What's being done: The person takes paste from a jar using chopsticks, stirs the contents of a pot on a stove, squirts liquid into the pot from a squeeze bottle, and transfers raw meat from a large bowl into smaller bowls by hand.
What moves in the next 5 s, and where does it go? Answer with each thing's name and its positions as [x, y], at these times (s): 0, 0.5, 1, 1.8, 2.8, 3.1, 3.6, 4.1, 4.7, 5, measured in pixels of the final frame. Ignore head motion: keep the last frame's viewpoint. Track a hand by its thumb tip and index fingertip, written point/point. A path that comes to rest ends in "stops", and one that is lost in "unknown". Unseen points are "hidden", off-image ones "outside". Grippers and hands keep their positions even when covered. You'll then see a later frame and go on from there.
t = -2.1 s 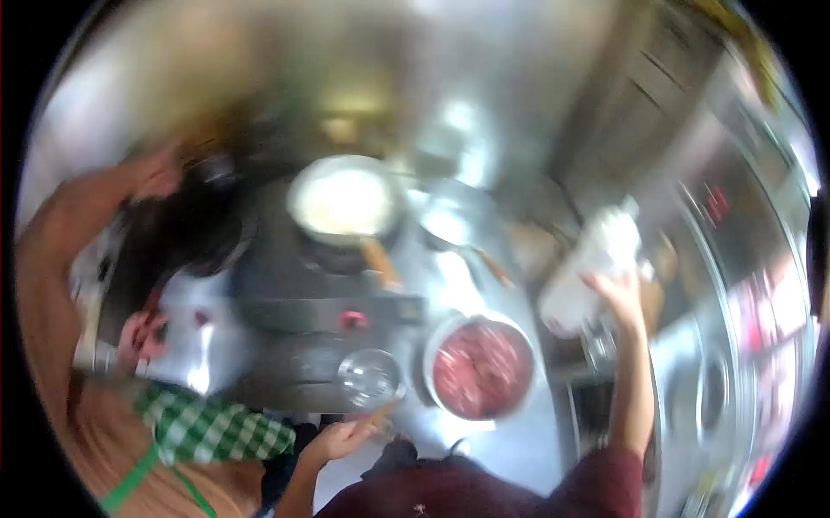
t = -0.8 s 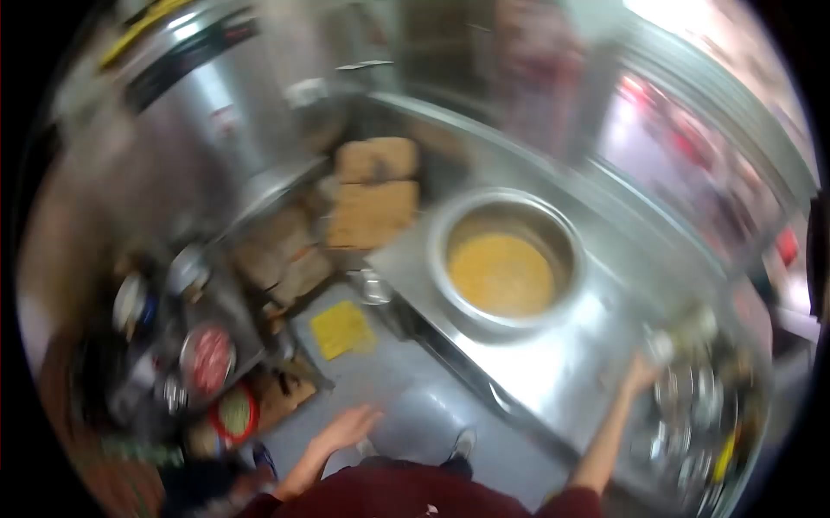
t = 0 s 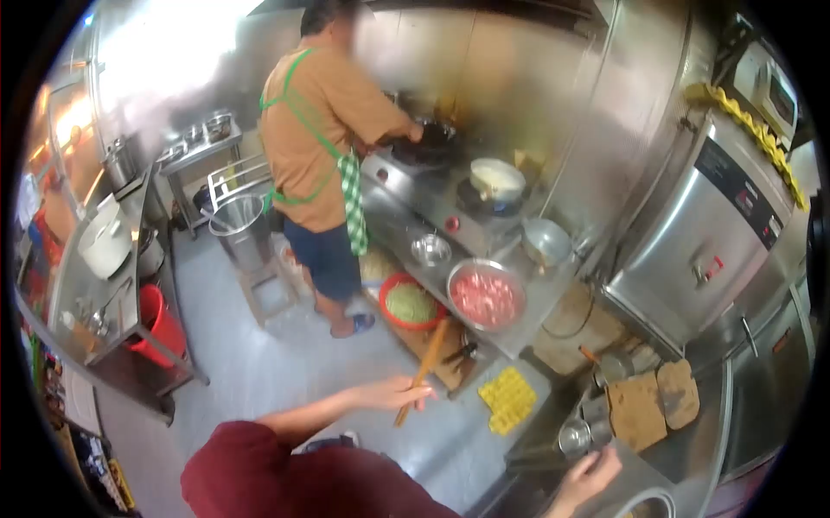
pair of wooden chopsticks: [421, 372] [434, 265] [460, 206] [489, 171] [493, 173] [494, 172] [505, 174] [493, 168] stops
left hand: [430, 390]/[434, 401] [433, 241]/[451, 252] [472, 199]/[487, 211] [413, 185]/[418, 190] [416, 222]/[418, 230] [414, 219]/[416, 227] [415, 219]/[418, 227] [417, 220]/[420, 228] [415, 214]/[418, 221] [415, 207]/[419, 214]
right hand: [598, 458]/[608, 451] [432, 294]/[456, 267] [478, 205]/[478, 201] [492, 169]/[492, 168] [494, 168]/[494, 169] [494, 168]/[495, 170] [503, 171]/[504, 173] [493, 165]/[493, 166] stops

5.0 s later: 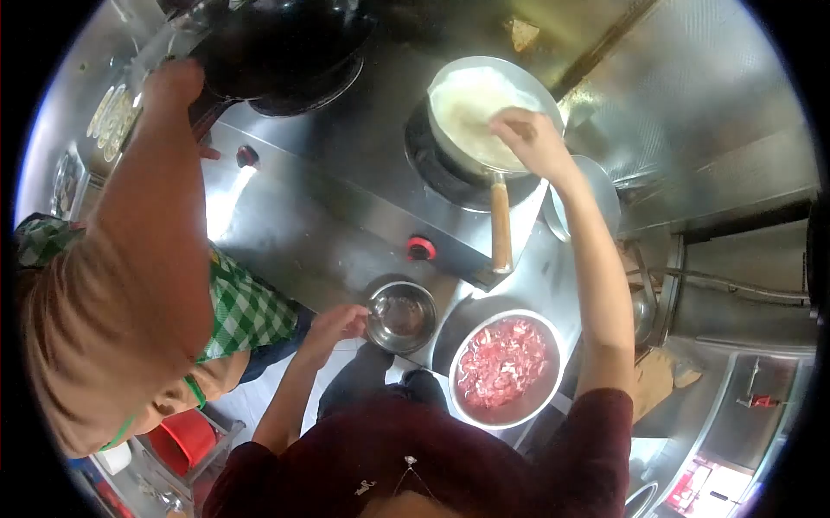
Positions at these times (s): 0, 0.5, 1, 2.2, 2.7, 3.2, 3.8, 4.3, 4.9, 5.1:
pair of wooden chopsticks: [503, 126] [568, 128] [559, 138] [582, 235] stops
left hand: [351, 311]/[364, 314] [345, 300]/[358, 303] [356, 305]/[367, 308] [409, 354]/[411, 352] [512, 365]/[517, 347] [528, 356]/[537, 336] [526, 349]/[531, 333] [530, 347]/[532, 333] [535, 378]/[544, 366] [535, 372]/[538, 359]
right hand: [506, 129]/[504, 126] [576, 118]/[570, 118] [570, 126]/[566, 130] [603, 325]/[606, 315] [569, 433]/[566, 429] [558, 437]/[557, 433] [558, 438]/[556, 434] [558, 441]/[556, 436] [561, 433]/[557, 428] [560, 431]/[557, 426]

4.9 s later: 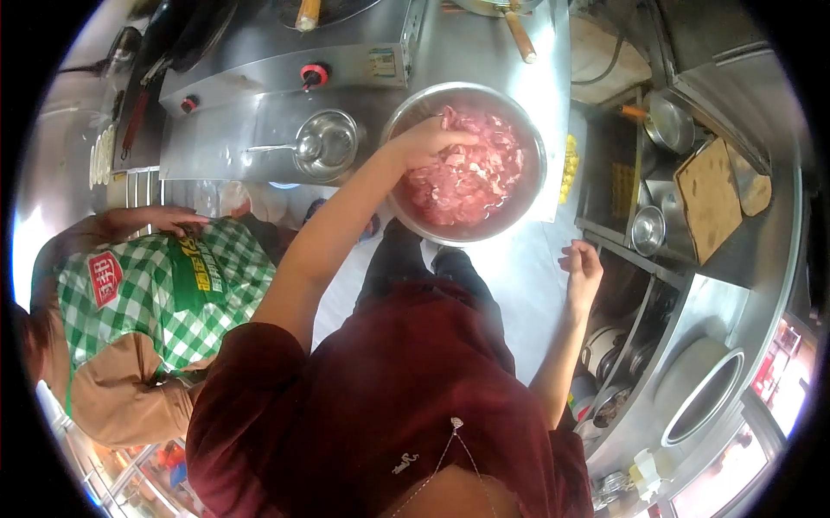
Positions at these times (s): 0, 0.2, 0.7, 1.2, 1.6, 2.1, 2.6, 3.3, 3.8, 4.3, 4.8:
handful of raw meat slices: [454, 133] [458, 132] [454, 131] [342, 125] [334, 143] [334, 143] [334, 143] [334, 143] [334, 143] [334, 143] hidden
handful of raw meat slices: hidden hidden hidden hidden hidden hidden hidden [502, 142] [489, 125] [346, 123] [337, 139]
left hand: [472, 147]/[485, 131] [473, 142]/[480, 128] [458, 123]/[464, 115] [332, 117]/[345, 109] [306, 136]/[311, 127] [347, 123]/[353, 120] [487, 151]/[490, 123] [517, 147]/[507, 122] [499, 132]/[501, 134] [346, 120]/[350, 124] [317, 135]/[320, 132]
right hand: [575, 247]/[572, 243] [573, 244]/[571, 239] [570, 233]/[567, 229] [564, 225]/[563, 221] [499, 231]/[504, 228] [492, 294]/[496, 288] [506, 322]/[507, 317] [525, 326]/[525, 320] [524, 306]/[524, 301] [505, 281]/[507, 277] [481, 262]/[483, 258]

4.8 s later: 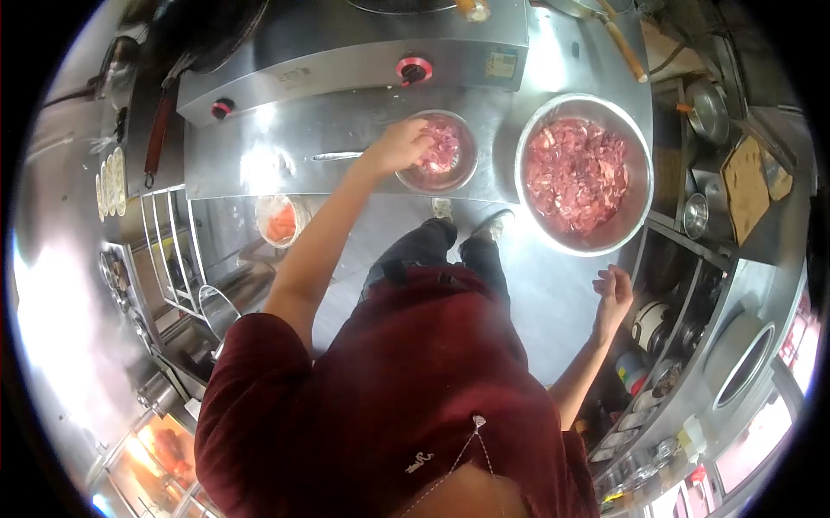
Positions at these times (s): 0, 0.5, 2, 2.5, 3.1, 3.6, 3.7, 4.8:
handful of raw meat slices: hidden hidden [616, 154] [505, 149] [439, 147] stops
left hand: [433, 141]/[430, 137] [430, 148]/[437, 141] [645, 163]/[641, 163] [529, 159]/[535, 149] [576, 156]/[584, 132] [611, 153]/[602, 131] [616, 149]/[607, 131] [569, 170]/[579, 146]
right hand: [611, 272]/[608, 267] [603, 287]/[602, 280] [650, 322]/[646, 317] [649, 295]/[644, 290] [638, 307]/[633, 302] [641, 321]/[637, 317] [641, 321]/[636, 317] [404, 76]/[425, 83]

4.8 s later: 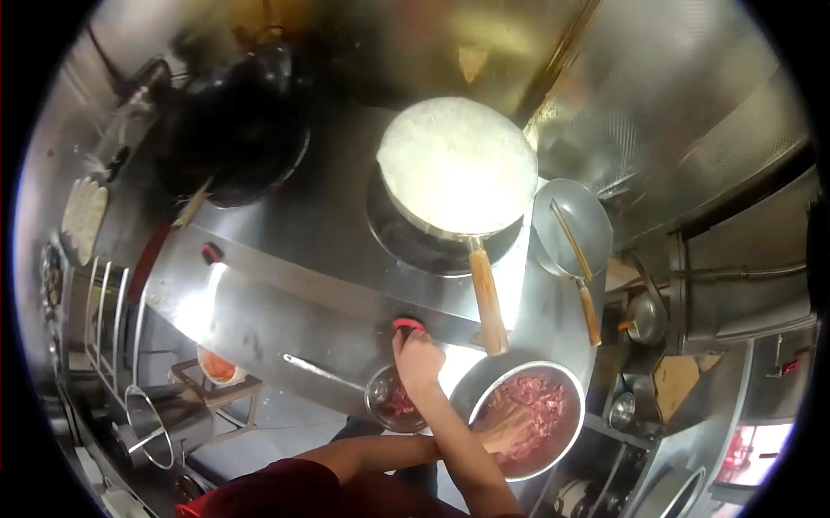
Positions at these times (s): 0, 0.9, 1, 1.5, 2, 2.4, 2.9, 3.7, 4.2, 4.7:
handful of raw meat slices: hidden hidden hidden hidden [551, 401] [561, 408] [528, 439] [408, 394] [415, 399] [415, 399]
left hand: [515, 425]/[528, 408] [529, 438]/[538, 427] [535, 427]/[539, 421] [553, 425]/[563, 407] [564, 405]/[563, 399] [571, 407]/[573, 398] [532, 445]/[541, 430] [400, 391]/[413, 382] [415, 395]/[428, 390] [414, 395]/[427, 388]
right hand: [398, 331]/[414, 342] [508, 459]/[512, 453] [522, 477]/[524, 476] [570, 511]/[571, 507] [570, 513]/[570, 510] [571, 504]/[571, 501] [563, 497]/[562, 495] [489, 505]/[490, 501] [478, 509]/[479, 505] [478, 514]/[479, 510]

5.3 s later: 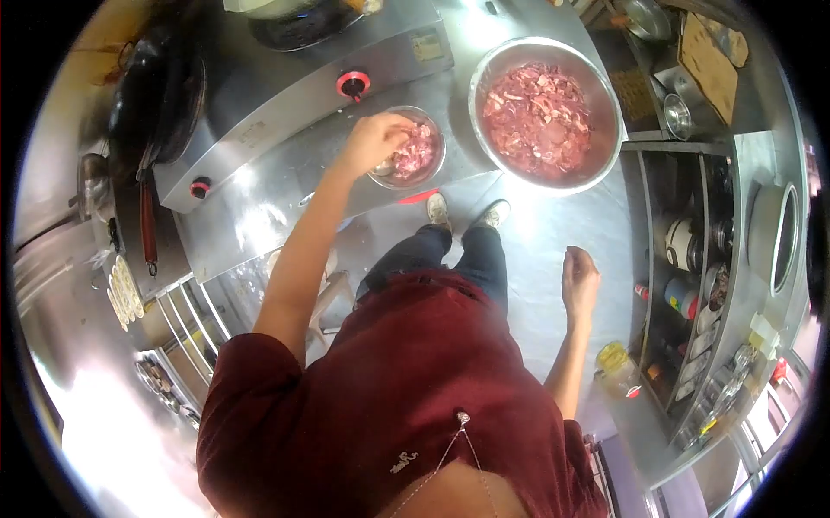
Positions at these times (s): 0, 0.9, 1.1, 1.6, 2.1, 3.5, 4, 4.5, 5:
small steel bowl: hidden hidden hidden hidden [713, 256] [717, 236] [634, 160] [655, 189] [657, 192]
handful of raw meat slices: hidden hidden hidden hidden [521, 138] [563, 137] [646, 163] [654, 194] [654, 198]
left hand: [401, 136]/[411, 123] [471, 109]/[470, 103] [549, 152]/[542, 120] [548, 154]/[552, 123] [536, 155]/[521, 123] [561, 121]/[558, 111] [653, 158]/[651, 146] [574, 162]/[589, 138] [590, 162]/[591, 153]
right hand: [570, 255]/[570, 251] [594, 258]/[593, 255] [607, 272]/[605, 269] [654, 300]/[652, 297] [710, 269]/[705, 268] [712, 241]/[706, 242] [654, 195]/[648, 192] [669, 218]/[662, 209] [672, 219]/[665, 212]

